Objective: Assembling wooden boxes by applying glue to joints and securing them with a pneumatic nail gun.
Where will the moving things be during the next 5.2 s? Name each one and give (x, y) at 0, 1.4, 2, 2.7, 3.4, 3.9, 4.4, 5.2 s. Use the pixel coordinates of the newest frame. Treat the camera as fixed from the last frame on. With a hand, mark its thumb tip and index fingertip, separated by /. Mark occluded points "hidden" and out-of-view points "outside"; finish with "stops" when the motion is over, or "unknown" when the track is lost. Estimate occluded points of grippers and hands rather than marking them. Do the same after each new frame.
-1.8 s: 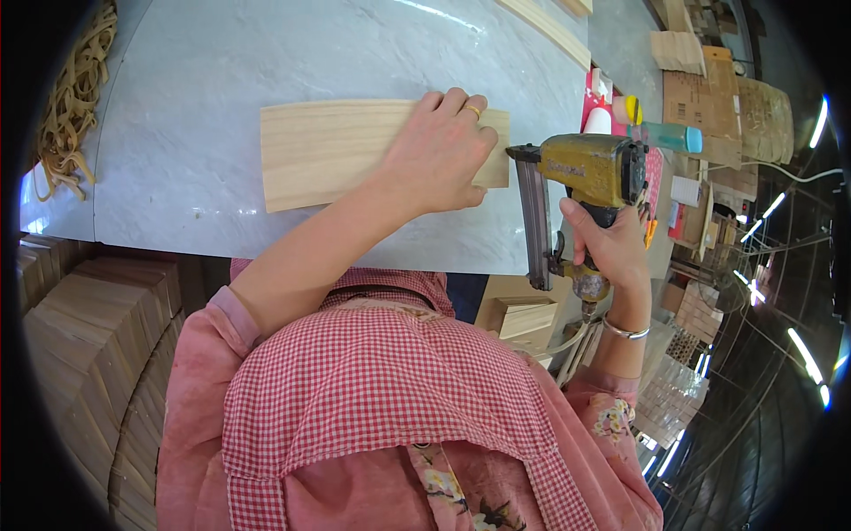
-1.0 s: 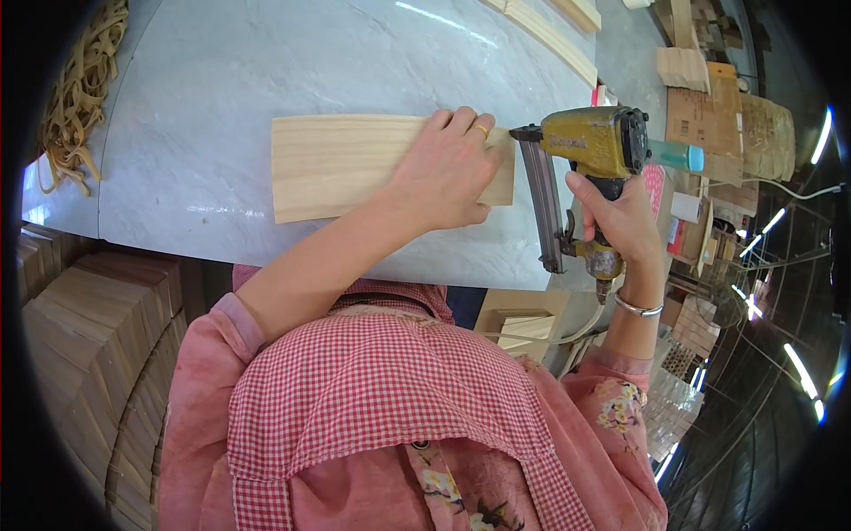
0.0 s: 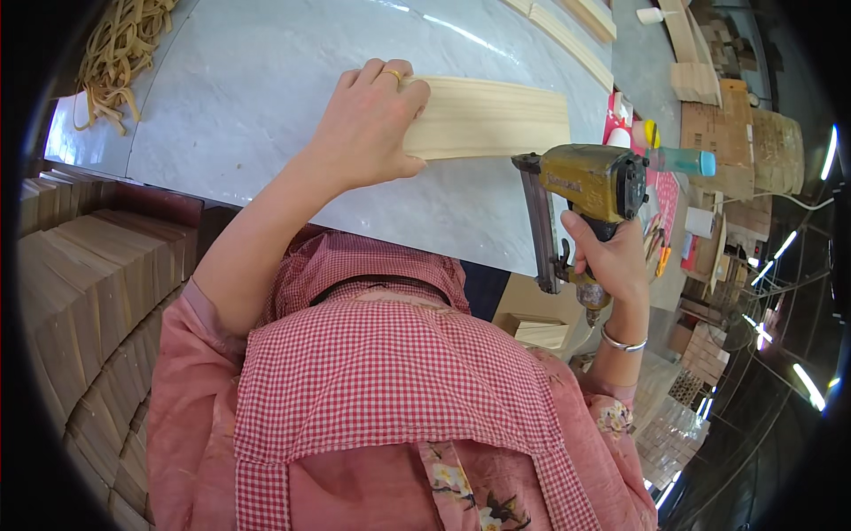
wooden box with bottom panel: (468, 119) (451, 116) (441, 111) (415, 109) (415, 109) (415, 109) (457, 120) (461, 121)
yellow pneumatic nail gun: (585, 199) (507, 199) (515, 173) (503, 143) (507, 82) (504, 63) (583, 111) (575, 104)
left hand: (405, 148)/(412, 101) (391, 158)/(389, 114) (396, 161)/(404, 92) (385, 155)/(375, 63) (318, 126)/(312, 129) (310, 127)/(303, 138) (463, 149)/(466, 98) (459, 153)/(469, 105)
right hand: (567, 216)/(573, 217) (484, 232)/(498, 214) (489, 215)/(505, 195) (473, 183)/(496, 157) (482, 111)/(503, 101) (497, 96)/(518, 84) (566, 127)/(577, 126) (561, 122)/(570, 136)

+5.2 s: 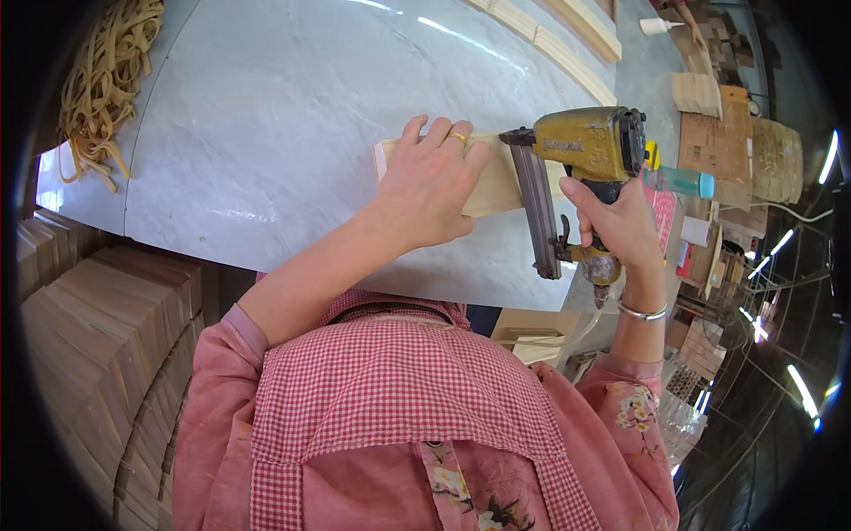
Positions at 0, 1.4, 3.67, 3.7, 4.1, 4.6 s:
wooden box with bottom panel: (465, 177) (212, 123) hidden hidden hidden hidden
yellow pneumatic nail gun: (582, 162) hidden hidden hidden (625, 295) (625, 295)
long grooved foldable wooden strip: (521, 25) (521, 25) outside outside (438, 11) (407, 75)
short flat wooden slat: hidden hidden (585, 76) (583, 73) (604, 153) (583, 168)
left hand: (462, 203)/(473, 156) (251, 209)/(253, 190) (205, 195)/(194, 218) (229, 168)/(211, 193) outside (242, 67)/(241, 71)
right hand: (567, 183)/(574, 192) (501, 198)/(513, 176) (573, 79)/(574, 66) (577, 79)/(578, 67) (610, 172)/(612, 165) (579, 181)/(585, 181)

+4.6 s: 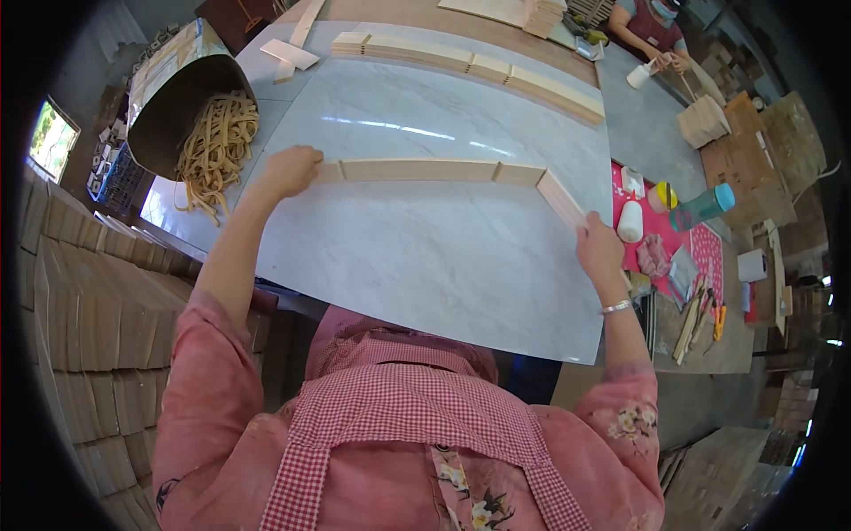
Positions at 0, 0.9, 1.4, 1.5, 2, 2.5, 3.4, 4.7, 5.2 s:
long grooved foldable wooden strip: (419, 170) (410, 155) (403, 169) (402, 169) (410, 177) (427, 193) (438, 202) stops
short flat wooden slat: (569, 210) (539, 253) (557, 274) (557, 274) (557, 274) (557, 274) (561, 251) (579, 220) (495, 290)
left hand: (309, 168)/(308, 171) (312, 192)/(329, 178) (296, 193)/(315, 176) (297, 193)/(316, 176) (315, 198)/(331, 171) (347, 202)/(353, 170) (339, 196)/(345, 192) (327, 224)/(337, 200) (427, 302)/(436, 270)
right hand: (584, 232)/(591, 230) (551, 242)/(557, 214) (510, 175)/(503, 145) (502, 165)/(489, 146) (500, 182)/(494, 179) (506, 211)/(509, 209) (552, 252)/(579, 243) (584, 241)/(612, 199) (491, 291)/(505, 276)

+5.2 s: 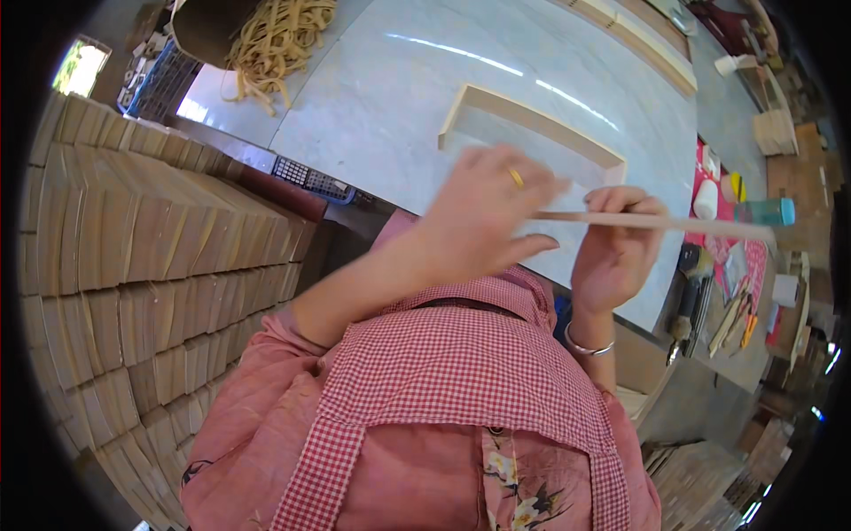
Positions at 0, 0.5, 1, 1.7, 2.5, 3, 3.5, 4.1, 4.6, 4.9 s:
long grooved foldable wooden strip: (545, 125) (545, 125) (545, 125) (545, 125) (545, 122) (549, 127) (546, 126) (559, 108) (546, 121) (537, 144)
short flat wooden slat: (645, 222) (501, 215) (498, 204) (525, 194) (528, 185) (525, 177) (522, 178) (546, 155) (531, 167) (521, 201)
left hand: (541, 222)/(565, 187) (444, 205)/(460, 188) (436, 201)/(454, 183) (397, 89)/(397, 72) (433, 151)/(451, 102) (440, 154)/(455, 90) (439, 151)/(462, 86) (486, 139)/(494, 91) (484, 168)/(489, 115) (442, 195)/(459, 107)
right hand: (619, 225)/(635, 212) (492, 250)/(491, 224) (474, 257)/(470, 233) (556, 227)/(548, 207) (543, 194)/(539, 185) (539, 184)/(535, 175) (583, 207)/(600, 173) (616, 198)/(624, 145) (610, 229)/(628, 168) (595, 237)/(619, 174)

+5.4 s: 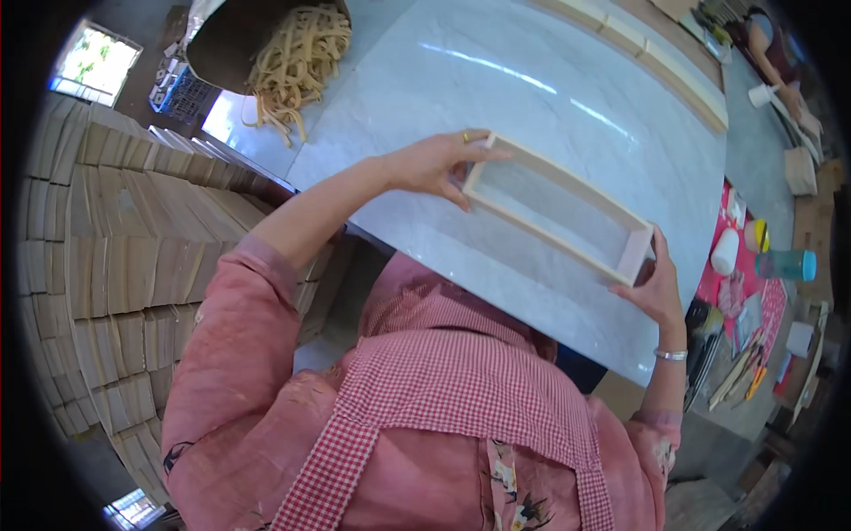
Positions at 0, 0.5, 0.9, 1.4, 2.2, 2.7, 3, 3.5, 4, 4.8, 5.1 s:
long grooved foldable wooden strip: (572, 183) (589, 181) (595, 177) (594, 175) (594, 182) (594, 182) (594, 182) (584, 180) (583, 184) (583, 181) (577, 180)
short flat wooden slat: (545, 239) (561, 236) (571, 231) (570, 226) (563, 234) (563, 234) (563, 234) (555, 240) (551, 237) (553, 230) (545, 227)
tan rubber band: hidden hidden hidden (359, 133) (549, 298) (537, 299) (588, 175) (566, 214) (550, 242) (552, 233) (545, 232)
left hand: (458, 206)/(511, 154) (482, 206)/(528, 150) (419, 143)/(415, 98) (348, 137)/(350, 139) (533, 302)/(539, 284) (509, 281)/(490, 270) (480, 185)/(474, 142) (466, 201)/(467, 173) (461, 186)/(479, 174) (552, 223)/(556, 196) (624, 278)/(613, 260)
right hand: (615, 294)/(648, 225) (623, 292)/(658, 227) (625, 288)/(658, 224) (632, 290)/(660, 238) (555, 305)/(558, 291) (554, 337)/(563, 326) (648, 288)/(677, 268) (625, 295)/(653, 290) (628, 290)/(631, 287) (635, 286)/(632, 282) (628, 288)/(625, 280)

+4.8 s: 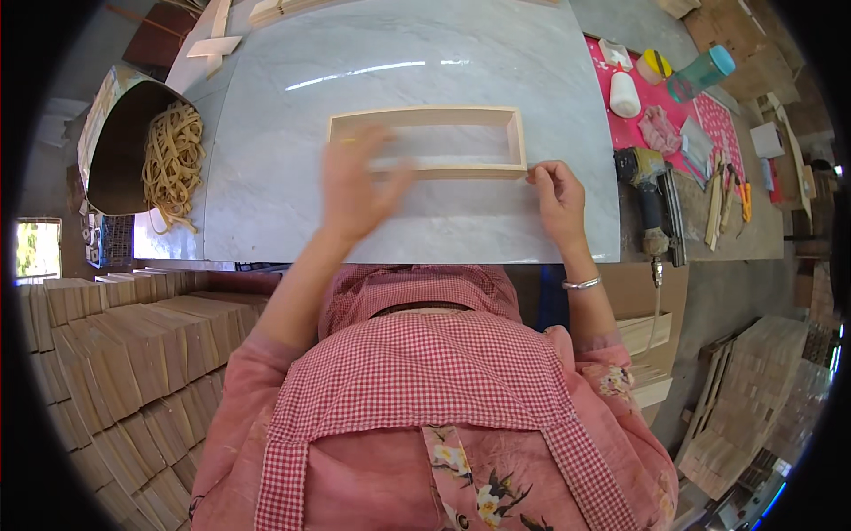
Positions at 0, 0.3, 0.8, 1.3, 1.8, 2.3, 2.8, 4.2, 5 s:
white glue bottle with red nozzle: (624, 94) (624, 94) (624, 94) (624, 94) (624, 94) (624, 94) (619, 93) (404, 155) (403, 115)
left hand: (405, 165)/(392, 141) (520, 174)/(500, 165) (428, 154)/(420, 134) (324, 183)/(321, 175) (321, 172)/(327, 170) (324, 136)/(337, 149) (286, 184)/(294, 184) (347, 181)/(339, 164) (348, 184)/(340, 167)
right hand: (537, 175)/(533, 173) (532, 181)/(524, 176) (539, 172)/(535, 165) (528, 175)/(527, 173) (535, 166)/(535, 164) (526, 116)/(524, 137) (605, 98)/(630, 104) (397, 173)/(418, 125) (392, 128)/(418, 89)

